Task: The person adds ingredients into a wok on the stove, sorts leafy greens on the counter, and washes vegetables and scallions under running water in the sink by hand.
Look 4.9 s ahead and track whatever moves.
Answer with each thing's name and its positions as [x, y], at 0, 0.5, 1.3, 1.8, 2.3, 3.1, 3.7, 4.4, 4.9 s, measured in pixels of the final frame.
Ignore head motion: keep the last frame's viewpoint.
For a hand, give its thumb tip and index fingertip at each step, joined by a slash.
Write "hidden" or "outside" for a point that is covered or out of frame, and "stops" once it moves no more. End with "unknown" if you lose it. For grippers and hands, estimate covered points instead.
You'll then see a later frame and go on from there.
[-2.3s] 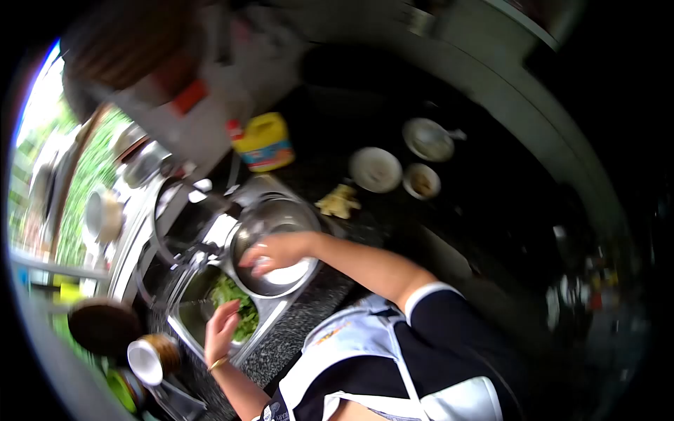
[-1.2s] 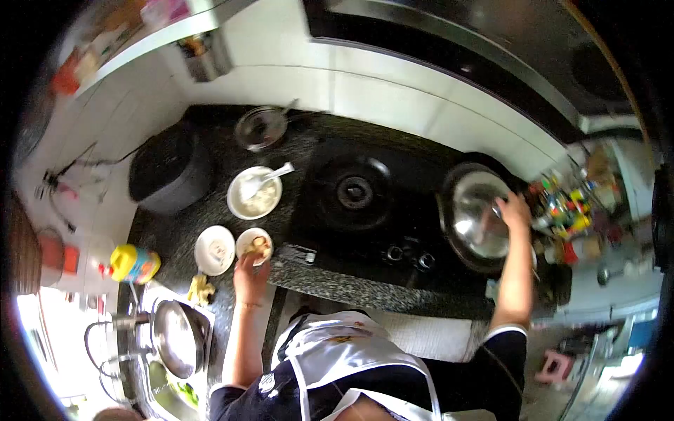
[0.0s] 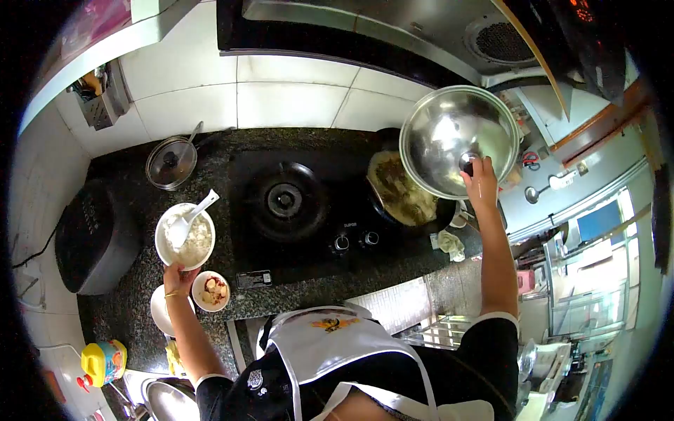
steel wok lid: [459, 142] [470, 143] [423, 147] [273, 186] [242, 209] [191, 233] stops
large white rice bowl: [184, 237] [172, 239] [165, 278] [158, 305] [164, 319] [196, 299] [359, 187] [369, 162] [372, 163]
white rice paddle: [190, 218] [176, 216] [166, 251] [156, 274] [163, 290] [201, 287] [378, 172] [399, 190] [394, 159]
left hand: [180, 263]/[180, 254] [171, 273]/[168, 257] [169, 316]/[165, 294] [167, 341]/[159, 319] [174, 354]/[168, 334] [175, 329]/[180, 299] [352, 172]/[342, 147] [377, 147]/[366, 127] [384, 139]/[368, 127]
right hand: [464, 174]/[474, 160] [471, 176]/[480, 164] [439, 125]/[446, 114] [271, 165]/[277, 154] [228, 193]/[232, 184] [248, 298]/[224, 286] [414, 211]/[406, 192] [429, 210]/[420, 195] [422, 190]/[419, 167]

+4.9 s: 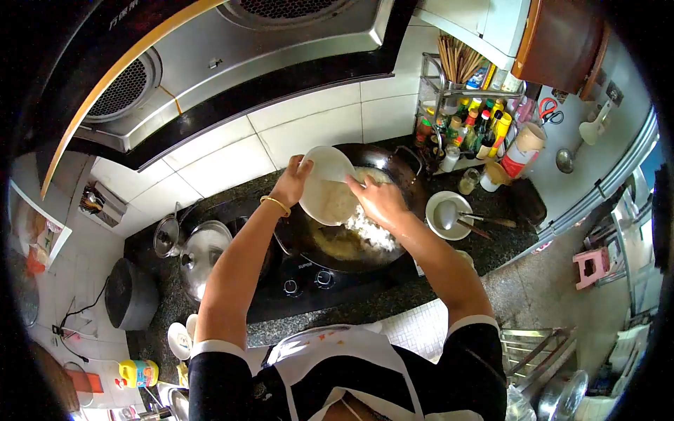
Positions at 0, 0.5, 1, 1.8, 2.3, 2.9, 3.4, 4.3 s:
large white rice bowl: [326, 185] [334, 191] [327, 181] [337, 187] [335, 177] [314, 176] [272, 237] [172, 336]
white rice paddle: [342, 176] [362, 208] [337, 208] [360, 190] [356, 194] [352, 196] [288, 238] [163, 323]
left hand: [310, 165]/[306, 159] [333, 179]/[321, 165] [310, 155]/[306, 153] [335, 183]/[331, 161] [328, 178]/[321, 154] [296, 177]/[280, 164] [238, 243]/[258, 233] [169, 368]/[180, 363]
right hand: [365, 196]/[351, 176] [383, 216]/[377, 211] [361, 214]/[351, 203] [381, 207]/[373, 197] [371, 220]/[369, 206] [366, 227]/[365, 211] [508, 208]/[515, 211] [481, 185]/[484, 189]

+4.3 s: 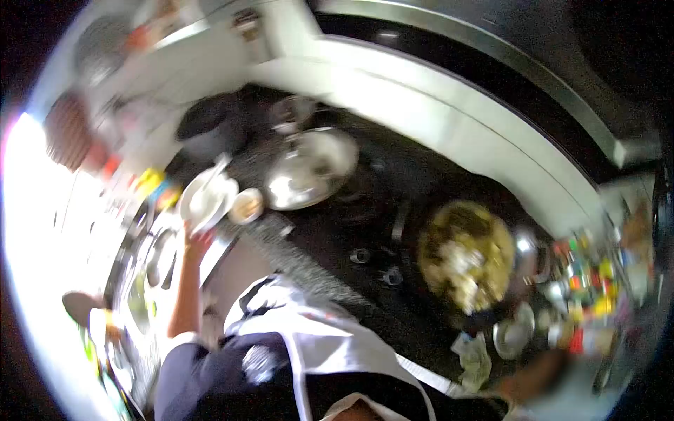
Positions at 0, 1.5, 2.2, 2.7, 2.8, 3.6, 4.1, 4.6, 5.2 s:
large white rice bowl: [207, 200] [272, 242] [296, 251] [298, 245] stops
white rice paddle: [210, 183] [289, 234] [306, 247] stops
metal ladle with wooden handle: hidden hidden [475, 269] [442, 300] [449, 290] [478, 284] [434, 261] [432, 271] [455, 255]
left hand: [181, 226]/[194, 227] [250, 249]/[256, 242] [275, 252]/[278, 248] [272, 245]/[278, 246] [273, 245]/[279, 247] [266, 241]/[274, 251] [265, 238]/[273, 248] stops
right hand: [550, 316]/[547, 319] [574, 372]/[572, 363] [482, 276]/[486, 279] [434, 330]/[437, 315] [438, 319]/[441, 306] [495, 295]/[495, 294] [422, 283]/[430, 274] [418, 297]/[425, 286] [439, 279]/[445, 262]

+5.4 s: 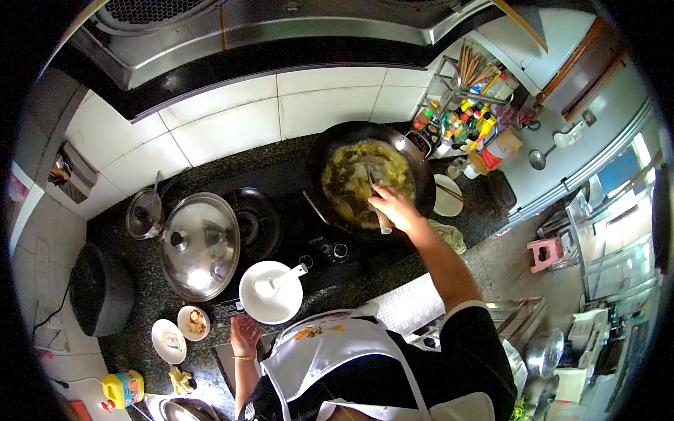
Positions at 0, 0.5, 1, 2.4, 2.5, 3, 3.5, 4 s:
large white rice bowl: [271, 292] [270, 292] [283, 302] [449, 236] [449, 232] [442, 223] [442, 223] hidden
white rice paddle: [280, 280] [278, 281] [299, 290] [466, 230] [466, 228] [468, 222] hidden hidden
metal ladle with wooden handle: [374, 189] [395, 236] [475, 204] [461, 190] [462, 189] [467, 191] hidden hidden
left hand: [232, 318]/[245, 315] [246, 312]/[252, 311] [266, 324]/[260, 311] [434, 243]/[427, 239] [435, 238]/[428, 235] [429, 255]/[421, 248] [289, 376]/[279, 375] outside
right hand: [381, 207]/[373, 198] [409, 262]/[401, 253] [472, 239]/[477, 231] [471, 214]/[467, 206] [475, 211]/[473, 203] [468, 238]/[471, 229] [353, 306]/[346, 306] outside

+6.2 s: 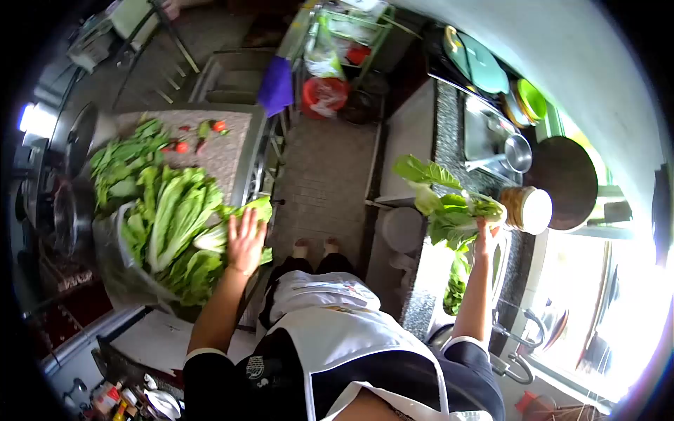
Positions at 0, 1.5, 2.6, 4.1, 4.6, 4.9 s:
small piece of lettuce: hidden [353, 205] [340, 213] [487, 290] [485, 295] [487, 303]
left hand: [251, 235]/[259, 215] [300, 245]/[296, 235] [342, 230]/[352, 210] [496, 292]/[492, 290] stops
right hand: [479, 218]/[488, 204] [347, 220]/[351, 219] [356, 233]/[359, 230] [500, 296]/[497, 292] stops

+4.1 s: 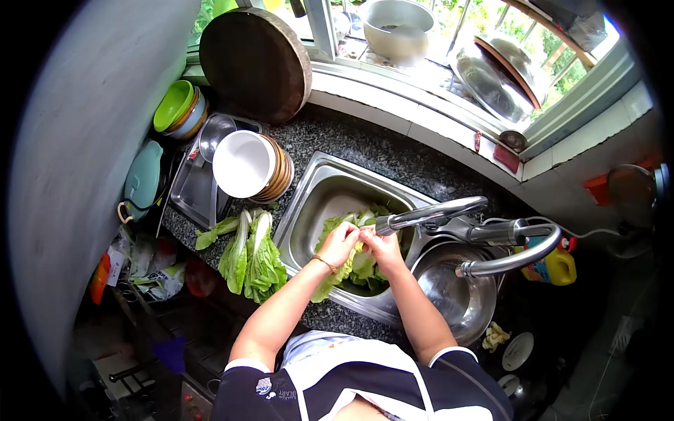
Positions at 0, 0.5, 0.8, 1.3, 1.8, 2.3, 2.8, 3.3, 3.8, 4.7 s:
small piece of lettuce: [342, 258] [357, 255] [368, 256] [369, 258] [371, 263] [364, 272] hidden hidden hidden hidden
left hand: [360, 233]/[358, 234] [368, 231]/[365, 231] [365, 238]/[364, 231] [365, 222]/[370, 230] [382, 234]/[387, 231] [361, 257]/[362, 249] [300, 319]/[291, 304] [271, 345]/[261, 338] [260, 350]/[253, 345] [207, 409]/[202, 410]
right hand: [363, 232]/[361, 231] [371, 223]/[365, 219] [368, 236]/[365, 229] [379, 225]/[373, 224] [398, 220]/[386, 217] [368, 237]/[374, 232] [282, 206]/[283, 209] [274, 177]/[272, 171] [238, 217]/[238, 216] [199, 326]/[198, 321]

